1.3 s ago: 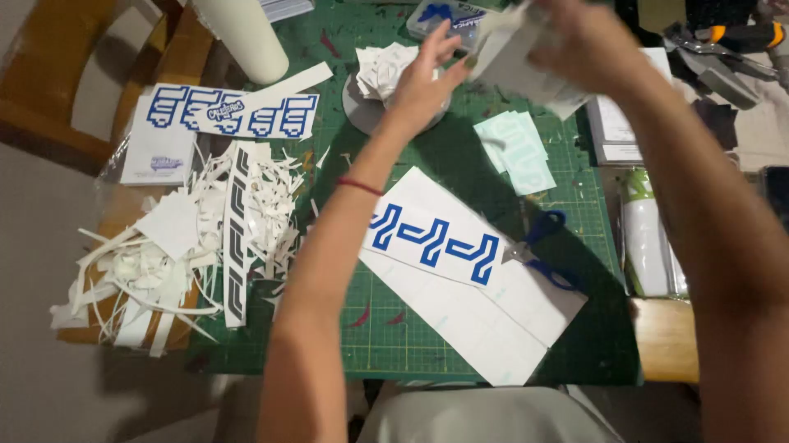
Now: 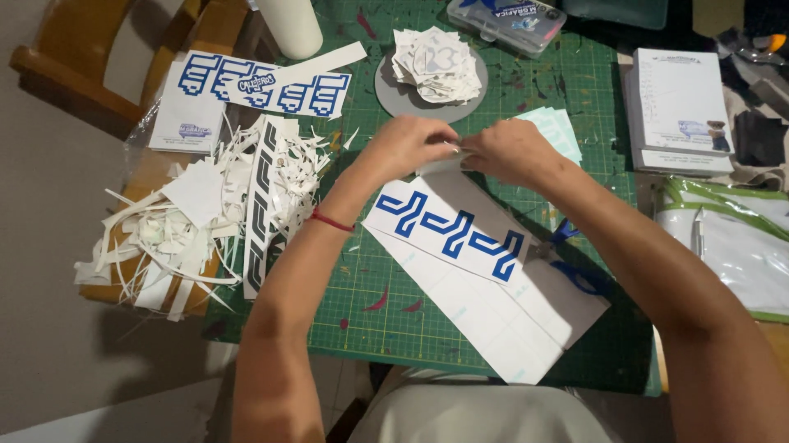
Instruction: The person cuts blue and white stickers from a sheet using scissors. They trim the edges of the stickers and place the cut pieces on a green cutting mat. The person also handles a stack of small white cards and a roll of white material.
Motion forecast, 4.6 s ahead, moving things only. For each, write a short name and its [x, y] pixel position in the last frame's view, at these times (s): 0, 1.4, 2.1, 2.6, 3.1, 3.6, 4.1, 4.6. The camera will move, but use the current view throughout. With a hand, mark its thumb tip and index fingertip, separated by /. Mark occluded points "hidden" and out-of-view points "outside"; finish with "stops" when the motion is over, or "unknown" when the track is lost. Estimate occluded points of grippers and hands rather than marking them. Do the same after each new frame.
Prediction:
stack of small white sticker cards: [454, 153] [444, 156] [461, 159] [478, 121] [436, 143] [428, 151] [421, 146] [430, 153]
single grey-printed sticker card: hidden hidden hidden hidden [431, 115] [450, 125] [486, 135] [460, 135]
left hand: [455, 151]/[458, 142] [237, 138]/[204, 164] [448, 167]/[440, 168] [460, 145]/[456, 113] [442, 128]/[447, 127] [445, 139]/[438, 130] [439, 138]/[430, 128] [445, 136]/[444, 130]
right hand: [468, 161]/[476, 156] [468, 164]/[469, 149] [477, 167]/[482, 158] [492, 138]/[491, 141] [459, 141]/[463, 150] [462, 135]/[467, 147] [493, 110]/[482, 93] [486, 126]/[467, 107]

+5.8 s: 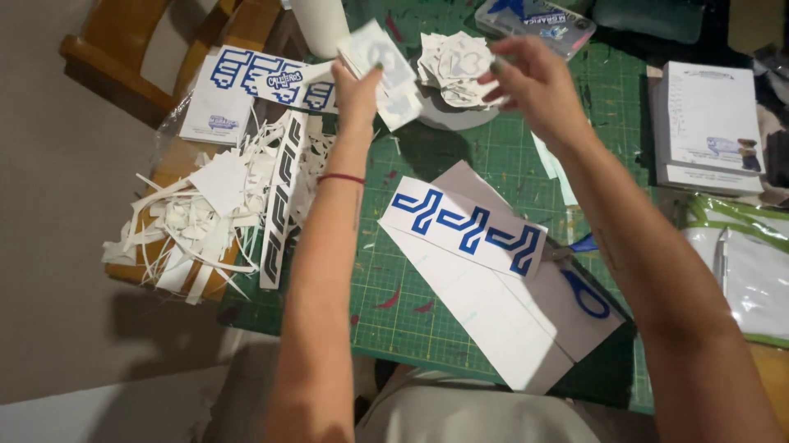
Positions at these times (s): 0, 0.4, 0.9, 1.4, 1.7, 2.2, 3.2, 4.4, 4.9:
stack of small white sticker cards: [382, 74] [404, 96] [401, 92] [401, 88] [401, 83] [402, 86] [409, 75] [419, 74] [429, 69]
left hand: [377, 68]/[352, 57] [394, 88]/[361, 72] [389, 87]/[358, 69] [385, 85]/[360, 67] [387, 81]/[362, 64] [385, 85]/[362, 63] [392, 69]/[377, 54] [403, 79]/[384, 70] [411, 77]/[391, 70]
right hand: [501, 63]/[492, 50] [514, 87]/[508, 77] [510, 97]/[505, 86] [521, 99]/[514, 87] [521, 104]/[513, 92] [524, 107]/[518, 97] [523, 114]/[517, 106] [536, 62]/[539, 72] [557, 53]/[568, 45]

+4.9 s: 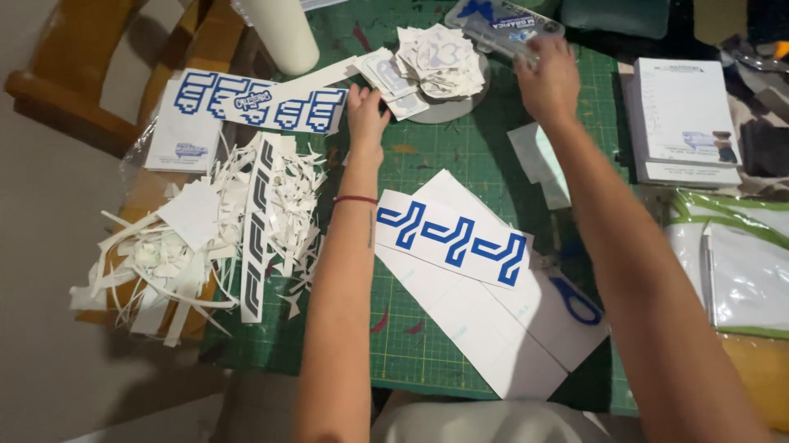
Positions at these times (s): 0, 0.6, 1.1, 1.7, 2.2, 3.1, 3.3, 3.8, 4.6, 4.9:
stack of small white sticker cards: [391, 82] [391, 78] [396, 80] [420, 80] stops
clear plastic case: [503, 30] [523, 41] [560, 57] hidden hidden [586, 57] stops
sticker strip with blue angular logos: [452, 240] [452, 240] [452, 240] [452, 240] [453, 220] [459, 196] [458, 196] [501, 111] [512, 151] [513, 157]
blue-handled scissors: [557, 269] [557, 269] [557, 269] [557, 269] [573, 265] [605, 229] [585, 228] [601, 187] [582, 206] [582, 210]
left hand: [376, 89]/[356, 82] [376, 87]/[358, 80] [386, 81]/[363, 81] [455, 192]/[467, 137] [447, 245]/[450, 203] [455, 222]/[453, 171] [455, 220]/[453, 163] [495, 146]/[481, 121] [500, 145]/[505, 122] [501, 153]/[507, 128]
right hand: [519, 56]/[530, 47] [549, 73]/[566, 53] [593, 85]/[607, 55] [582, 264]/[575, 208] [592, 286]/[580, 243] [628, 246]/[640, 233] [601, 243]/[610, 225] [604, 211]/[614, 185] [579, 227]/[571, 213] [582, 230]/[572, 217]

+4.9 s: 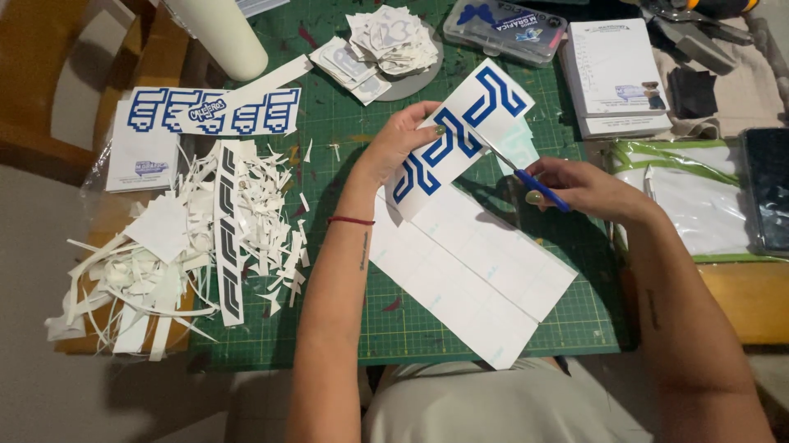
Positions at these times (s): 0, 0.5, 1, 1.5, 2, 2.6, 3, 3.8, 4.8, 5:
sticker strip with blue angular logos: [456, 135] [463, 136] [460, 139] [463, 138] [477, 146] [486, 139] [489, 143] [458, 151] [474, 109] [467, 101]
blue-handled scissors: [523, 176] [525, 173] [527, 172] [529, 171] [525, 169] [535, 162] [532, 161] [531, 154] [533, 163] [533, 155]
left hand: [446, 133]/[449, 110] [452, 137]/[454, 110] [452, 132]/[460, 112] [455, 131]/[461, 109] [470, 149]/[474, 116] [466, 148]/[473, 115] [462, 153]/[472, 127] [452, 145]/[461, 117] [435, 106]/[439, 80] [441, 104]/[438, 70]
right hand: [530, 195]/[522, 186] [531, 194]/[520, 181] [541, 194]/[525, 186] [540, 193]/[529, 189] [533, 188]/[528, 186] [540, 180]/[538, 179] [535, 177]/[530, 179] [529, 167]/[532, 176] [541, 185]/[531, 180] [541, 182]/[530, 173]

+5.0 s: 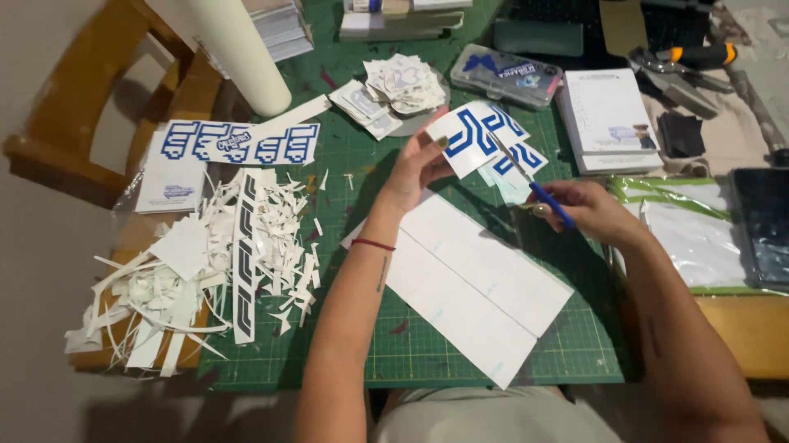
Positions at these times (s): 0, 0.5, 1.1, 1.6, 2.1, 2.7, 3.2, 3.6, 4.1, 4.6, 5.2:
sticker strip with blue angular logos: [472, 137] [487, 135] [498, 132] [495, 131] [508, 146] [493, 171] [475, 163] [474, 156] [518, 161] [513, 156] [516, 137]
blue-handled scissors: [534, 187] [529, 197] [529, 191] [528, 190] [530, 188] [530, 189] [540, 179] [589, 152] [600, 150] [575, 143] [587, 141]
pile of mint green stickers: [510, 183] [510, 183] [510, 183] [510, 183] [510, 183] [510, 183] [510, 183] [510, 183] [531, 174] [531, 171] [523, 149]
left hand: [448, 139]/[446, 110] [459, 156]/[460, 151] [471, 149]/[468, 151] [466, 150]/[464, 153] [481, 163]/[479, 164] [487, 177]/[489, 174] [471, 167]/[466, 161] [466, 163]/[452, 140] [500, 163]/[475, 128] [520, 204]/[491, 136] [515, 164]/[494, 116]
right hand: [541, 211]/[531, 203] [532, 218]/[525, 208] [530, 208]/[525, 213] [530, 208]/[528, 210] [526, 207]/[526, 210] [524, 205]/[525, 210] [532, 194]/[535, 201] [568, 159]/[567, 164] [577, 154]/[579, 153] [550, 154]/[560, 134] [565, 151]/[569, 132]

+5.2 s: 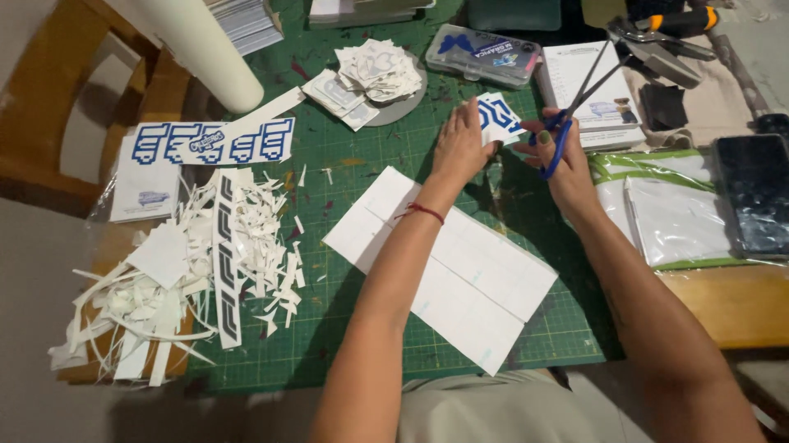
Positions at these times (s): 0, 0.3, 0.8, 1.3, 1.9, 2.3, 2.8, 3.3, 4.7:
blue-handled scissors: [563, 119] [570, 127] [542, 140] [548, 143] [548, 142] [545, 142] [539, 143] [491, 201] [474, 206]
long white strip with blue lettering sticker: [240, 127] [240, 127] [240, 127] [240, 127] [240, 126] [240, 126] [208, 99] [308, 88] [435, 157]
left hand: [496, 146]/[472, 98] [483, 128]/[462, 97] [233, 147]/[226, 143] [184, 156]/[182, 139] [200, 151]/[196, 141] [221, 150]/[204, 145] [170, 122]/[173, 126] [277, 99]/[301, 92] [404, 157]/[427, 143]
right hand: [541, 131]/[546, 111] [550, 141]/[553, 126] [521, 160]/[523, 140] [526, 162]/[527, 145] [527, 162]/[525, 143] [524, 163]/[523, 144] [520, 166]/[520, 143] [488, 223]/[477, 211] [470, 236]/[468, 220]

